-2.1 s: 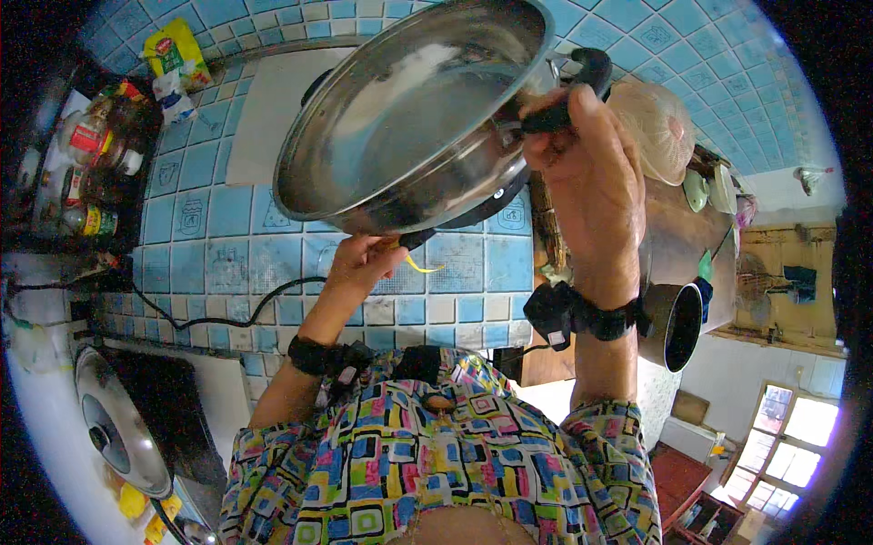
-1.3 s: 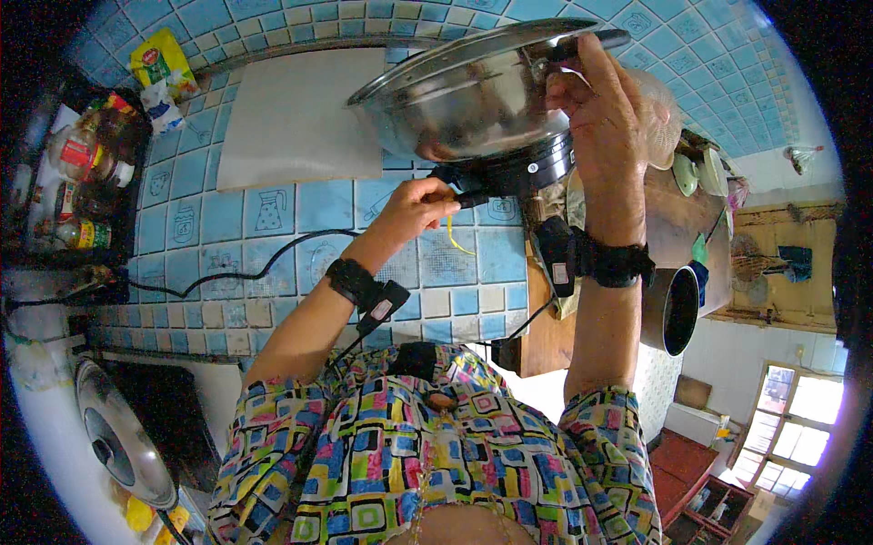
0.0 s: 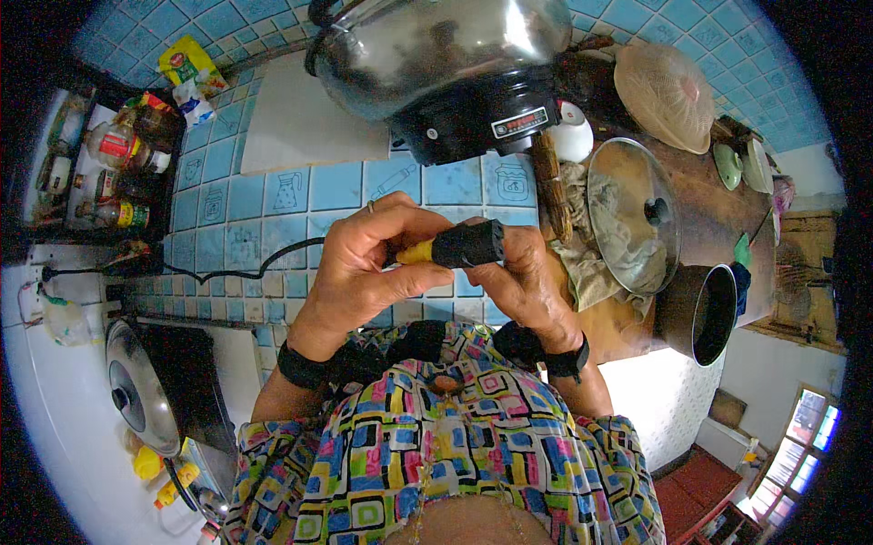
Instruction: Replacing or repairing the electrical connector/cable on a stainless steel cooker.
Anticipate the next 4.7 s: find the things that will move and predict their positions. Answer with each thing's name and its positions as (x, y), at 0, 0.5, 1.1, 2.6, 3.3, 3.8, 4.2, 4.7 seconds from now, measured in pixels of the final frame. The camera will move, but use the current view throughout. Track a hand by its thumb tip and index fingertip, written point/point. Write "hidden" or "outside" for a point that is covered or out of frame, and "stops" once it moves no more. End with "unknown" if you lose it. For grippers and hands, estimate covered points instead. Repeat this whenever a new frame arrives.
black power cord with connector: (464, 245) (431, 194) (435, 186) (452, 367) (460, 364) (463, 365) (472, 332) (490, 182)
yellow tape strip: (415, 253) (495, 217) (504, 208) hidden hidden hidden hidden (496, 213)
left hand: (448, 282)/(450, 234) (437, 229)/(446, 219) (418, 191)/(448, 222) (457, 397)/(461, 363) (460, 409)/(477, 368) (472, 403)/(474, 352) (490, 388)/(476, 352) (464, 214)/(476, 193)
right hand: (459, 257)/(457, 255) (552, 206)/(530, 252) (538, 186)/(518, 242) (589, 406)/(584, 378) (592, 396)/(580, 390) (584, 400)/(576, 389) (590, 374)/(578, 384) (608, 183)/(590, 231)

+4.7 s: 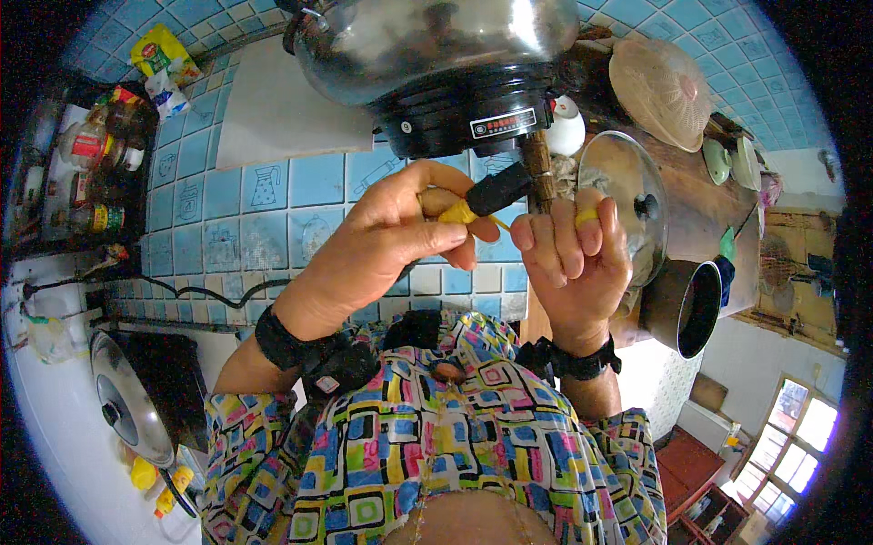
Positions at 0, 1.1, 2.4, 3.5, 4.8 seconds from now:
black power cord with connector: (495, 191) (492, 241) (465, 166) (466, 167) (470, 178)
yellow tape strip: (499, 223) (462, 226) (482, 182) (454, 190) (458, 199)
left hand: (467, 227)/(478, 201) (460, 250)/(460, 227) (443, 188)/(430, 182) (440, 191)/(434, 179) (439, 191)/(445, 193)
right hand: (619, 199)/(597, 247) (478, 188)/(480, 180) (470, 193)/(486, 188) (476, 197)/(479, 191) (496, 186)/(502, 153)

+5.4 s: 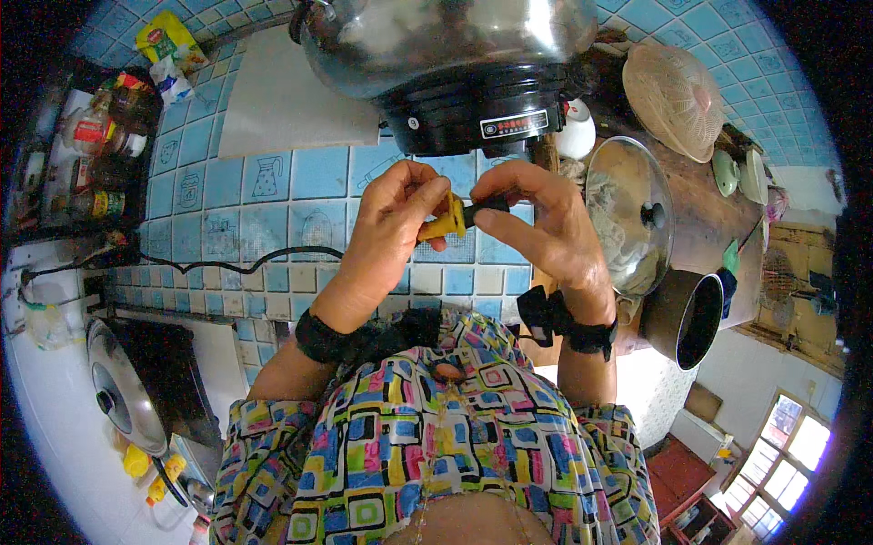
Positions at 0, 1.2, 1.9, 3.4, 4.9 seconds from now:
black power cord with connector: (480, 213) (485, 219) (470, 193) (505, 275) (524, 139)
yellow tape strip: (452, 217) (456, 223) hidden hidden (495, 164)
left hand: (441, 180)/(443, 190) (450, 212)/(454, 194) (466, 210)/(471, 208) (522, 316)/(523, 270) (531, 180)/(535, 173)
right hand: (483, 209)/(484, 191) (476, 196)/(470, 197) (506, 182)/(496, 187) (625, 192)/(593, 211) (582, 120)/(575, 140)

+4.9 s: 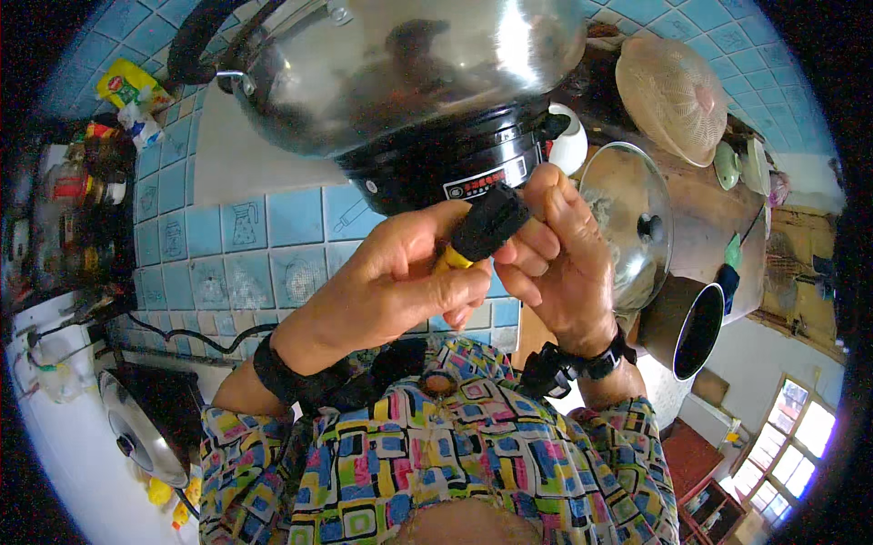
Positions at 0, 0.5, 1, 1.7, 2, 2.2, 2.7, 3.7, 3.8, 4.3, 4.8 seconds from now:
black power cord with connector: (487, 225) (492, 238) (487, 254) (467, 223) (474, 221) (475, 218) (467, 195) (509, 291) (510, 300) (481, 310) (457, 300)
yellow tape strip: (454, 258) (450, 269) (445, 284) (436, 254) (443, 248) (441, 239) (445, 222) (478, 260) (482, 258) (453, 252) (439, 254)
left hand: (493, 283)/(501, 261) (492, 282)/(504, 271) (487, 299)/(491, 286) (470, 269)/(475, 249) (443, 259)/(468, 227) (444, 245)/(461, 216) (436, 229)/(448, 221) (460, 295)/(458, 264) (463, 303)/(463, 271) (452, 286)/(461, 291) (436, 285)/(437, 286)
right hand: (561, 187)/(551, 214) (567, 214)/(555, 232) (550, 241)/(541, 265) (535, 214)/(531, 241) (539, 200)/(531, 220) (541, 198)/(531, 217) (531, 211)/(517, 228) (512, 216)/(500, 224) (505, 211)/(497, 217) (489, 222)/(468, 225) (449, 259)/(445, 252)

